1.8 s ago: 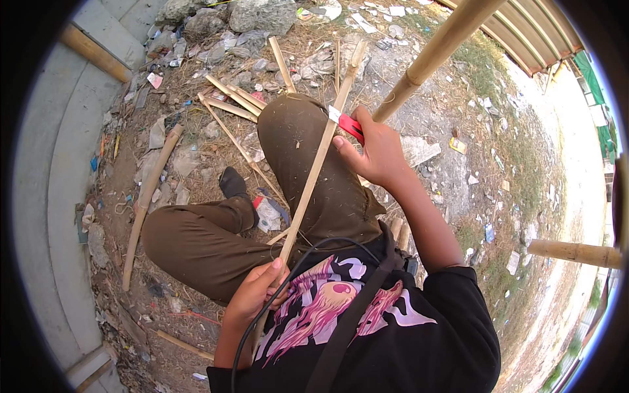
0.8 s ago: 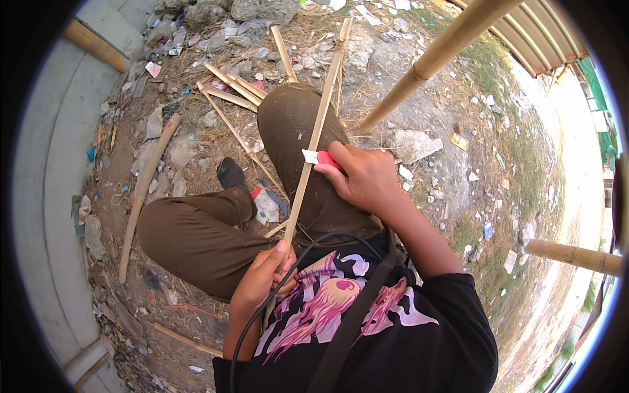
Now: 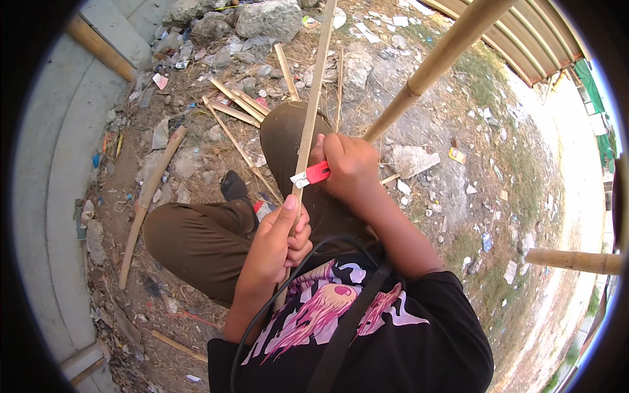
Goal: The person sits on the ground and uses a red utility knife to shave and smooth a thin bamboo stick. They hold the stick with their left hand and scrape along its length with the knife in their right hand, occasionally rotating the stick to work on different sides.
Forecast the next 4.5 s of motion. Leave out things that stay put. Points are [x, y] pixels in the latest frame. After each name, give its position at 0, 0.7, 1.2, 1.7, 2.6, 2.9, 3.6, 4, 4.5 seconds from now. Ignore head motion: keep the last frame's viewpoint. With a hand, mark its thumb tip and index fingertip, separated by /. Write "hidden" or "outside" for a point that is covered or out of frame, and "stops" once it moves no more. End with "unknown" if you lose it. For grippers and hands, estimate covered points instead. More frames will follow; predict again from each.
thin bamboo stick: [303, 165] [309, 156] [307, 159] [305, 162] [303, 145] [321, 144] [310, 157] [308, 145] [289, 139]
red utility knife: [316, 174] [335, 93] [330, 109] [349, 131] [318, 158] [365, 58] [342, 142] [320, 179] [303, 160]
left hand: [289, 194]/[298, 228] [293, 212]/[300, 243] [291, 212]/[299, 241] [289, 202]/[306, 200] [285, 186]/[301, 215] [298, 190]/[309, 217] [291, 208]/[302, 188] [294, 188]/[302, 197] [279, 183]/[289, 205]
right hand: [320, 138]/[331, 148] [342, 73]/[348, 92] [332, 90]/[340, 109] [333, 132]/[349, 135] [320, 119]/[326, 137] [357, 46]/[355, 70] [324, 151]/[339, 152] [304, 165]/[321, 176] [303, 128]/[313, 146]

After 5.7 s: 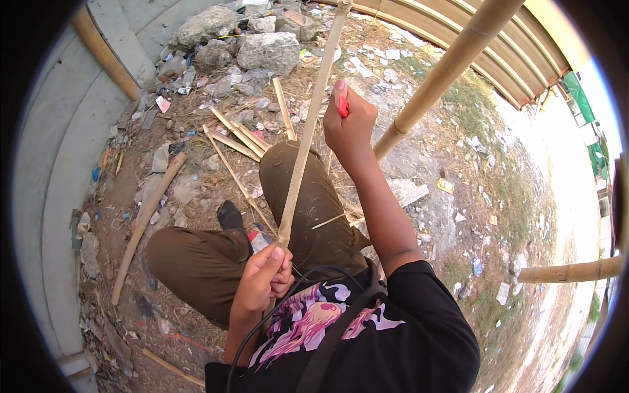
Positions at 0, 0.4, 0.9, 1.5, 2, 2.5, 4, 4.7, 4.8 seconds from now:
thin bamboo stick: [298, 177] [302, 184] [267, 189] [294, 214] [275, 232] [256, 250] [260, 235] stops
red utility knife: [343, 105] [343, 82] [292, 87] [348, 149] [323, 136] [310, 141] [318, 135] [308, 130] [306, 133]
left hand: [275, 246]/[282, 265] [277, 265]/[282, 285] [262, 260]/[270, 279] [269, 285]/[275, 298] [251, 301]/[245, 309] [232, 309]/[224, 317] [231, 306]/[223, 313] stops
right hand: [333, 88]/[334, 108] [345, 67]/[347, 83] [289, 86]/[296, 98] [348, 155]/[340, 167] [330, 135]/[320, 148] [316, 138]/[316, 150] [322, 136]/[319, 149] [314, 128]/[311, 139] [312, 130]/[311, 139]

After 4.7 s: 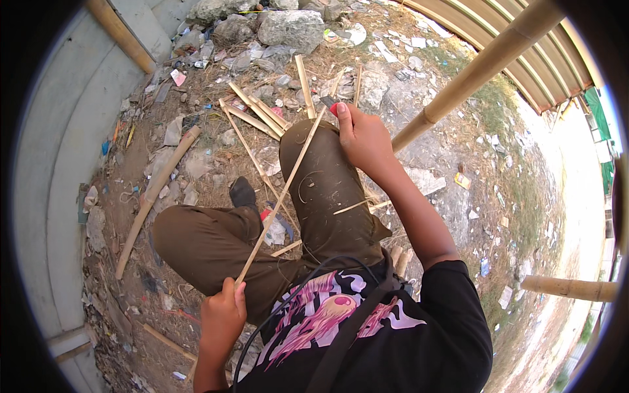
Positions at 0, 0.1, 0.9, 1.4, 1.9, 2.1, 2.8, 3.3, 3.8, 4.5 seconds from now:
thin bamboo stick: [272, 215] [273, 217] [270, 221] [275, 225] [274, 215] [275, 217] [280, 218] [283, 217] [285, 216] [285, 222]
red utility knife: [335, 109] [333, 113] [335, 108] [328, 133] [322, 144] [342, 114] [326, 150] [350, 120] [332, 150] [348, 128]
right hand: [342, 108]/[337, 119] [340, 109]/[336, 119] [341, 104]/[342, 116] [335, 130]/[340, 143] [332, 137]/[335, 152] [349, 112]/[346, 128] [335, 145]/[343, 160] [357, 117]/[354, 133] [339, 146]/[342, 159] [354, 126]/[352, 140]

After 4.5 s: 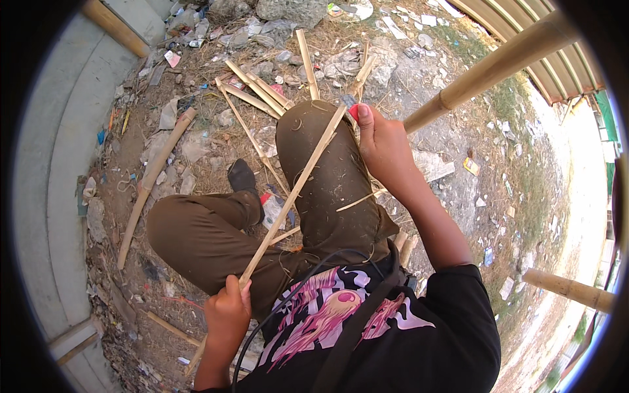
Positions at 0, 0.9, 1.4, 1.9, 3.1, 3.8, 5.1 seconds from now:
thin bamboo stick: [284, 211] [285, 202] [284, 203] [280, 198] [280, 207] [284, 210] [276, 203]
red utility knife: [354, 111] [335, 132] [354, 105] [350, 111] [344, 119] [315, 157] [326, 143]
left hand: [248, 284]/[236, 291] [247, 282]/[235, 289] [246, 281]/[234, 289] [244, 278]/[234, 286] [248, 278]/[238, 286] [251, 294]/[250, 298] [247, 284]/[235, 293]
right hand: [361, 110]/[358, 123] [343, 130]/[346, 142] [355, 108]/[356, 122] [356, 108]/[355, 128] [348, 117]/[340, 132] [326, 144]/[338, 159] [333, 137]/[332, 148]

